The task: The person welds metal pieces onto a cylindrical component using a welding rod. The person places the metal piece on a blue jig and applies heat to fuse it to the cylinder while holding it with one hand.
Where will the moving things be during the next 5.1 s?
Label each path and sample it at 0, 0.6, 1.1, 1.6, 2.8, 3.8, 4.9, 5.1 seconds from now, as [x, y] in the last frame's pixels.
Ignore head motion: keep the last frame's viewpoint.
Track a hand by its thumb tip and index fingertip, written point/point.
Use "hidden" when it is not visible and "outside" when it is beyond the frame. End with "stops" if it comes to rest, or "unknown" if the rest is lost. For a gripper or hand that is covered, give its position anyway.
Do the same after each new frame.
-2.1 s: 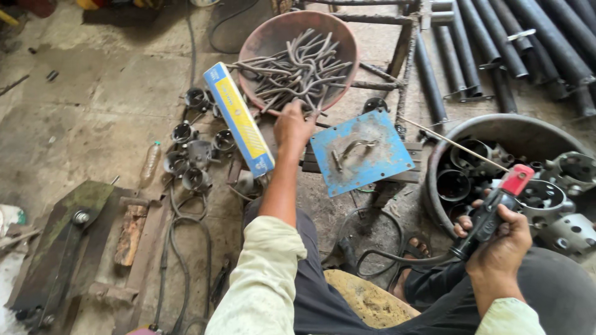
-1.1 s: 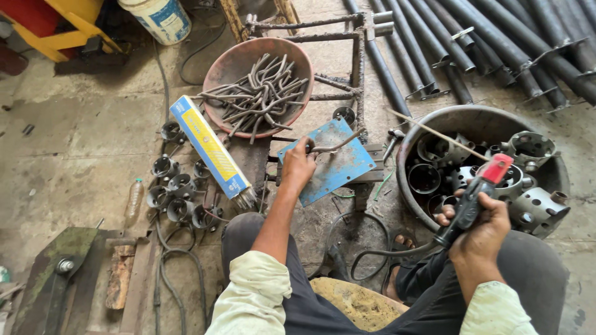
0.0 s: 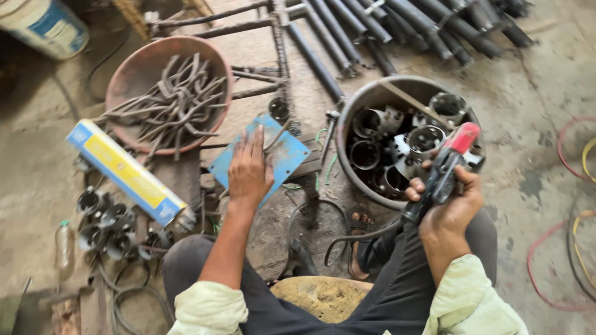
red and black electrode holder with welding rod: [446, 168] [546, 183] [536, 174] [463, 163] [407, 161] [398, 170] [350, 208] [347, 209]
bent metal rod: [272, 142] [288, 156] stops
perforated metal cylinder: [425, 145] [425, 145] [415, 149] [280, 163] [254, 152] [257, 157] stops
left hand: [264, 160]/[260, 129] [434, 175]/[440, 146] [406, 148]/[400, 143] [287, 158]/[277, 148] [262, 176]/[223, 130] [253, 180]/[251, 125] stops
right hand: [463, 168]/[438, 153] [571, 194]/[543, 164] [556, 185]/[529, 156] [474, 170]/[454, 146] [417, 166]/[397, 148] [388, 188]/[392, 168] [334, 237]/[354, 194] [331, 237]/[349, 193]

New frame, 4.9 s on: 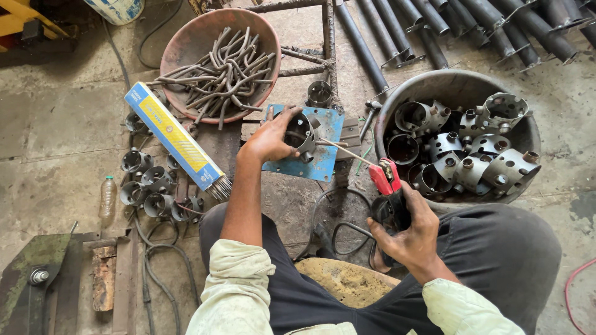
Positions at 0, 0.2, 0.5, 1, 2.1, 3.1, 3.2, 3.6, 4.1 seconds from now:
right hand: [372, 220]/[399, 180] [369, 219]/[394, 178] [366, 221]/[390, 177] [366, 222]/[389, 178] [364, 221]/[388, 178] [368, 216]/[396, 178] [368, 218]/[394, 180] [365, 219]/[388, 178] [363, 220]/[384, 175]

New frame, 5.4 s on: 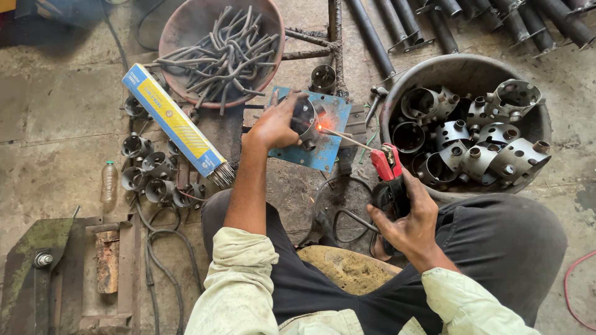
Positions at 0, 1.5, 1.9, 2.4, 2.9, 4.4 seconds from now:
right hand: [371, 205]/[398, 164] [369, 204]/[397, 162] [369, 204]/[396, 164] [369, 206]/[396, 163] [371, 202]/[386, 171] [370, 203]/[383, 186]

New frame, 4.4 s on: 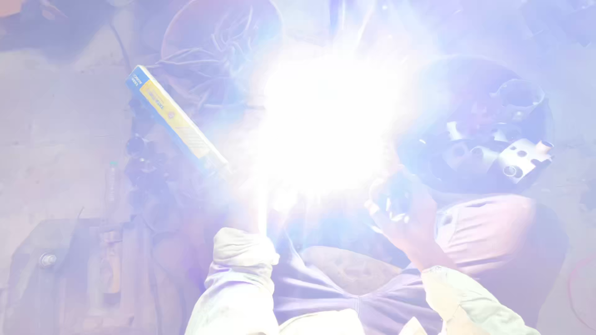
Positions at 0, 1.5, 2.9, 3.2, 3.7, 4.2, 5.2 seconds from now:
red and black electrode holder with welding rod: [392, 179] [403, 171] [377, 171] [376, 169] [392, 166] [382, 174] [377, 172]
left hand: [298, 139]/[306, 96] [307, 138]/[289, 89] [302, 135]/[296, 101] [307, 136]/[295, 98] [302, 138]/[293, 98] [306, 136]/[292, 94] [306, 126]/[295, 93]
right hand: [370, 205]/[384, 188] [374, 196]/[413, 169] [358, 197]/[388, 169] [357, 194]/[385, 166] [364, 191]/[398, 167] [358, 196]/[389, 174] [355, 195]/[386, 172]

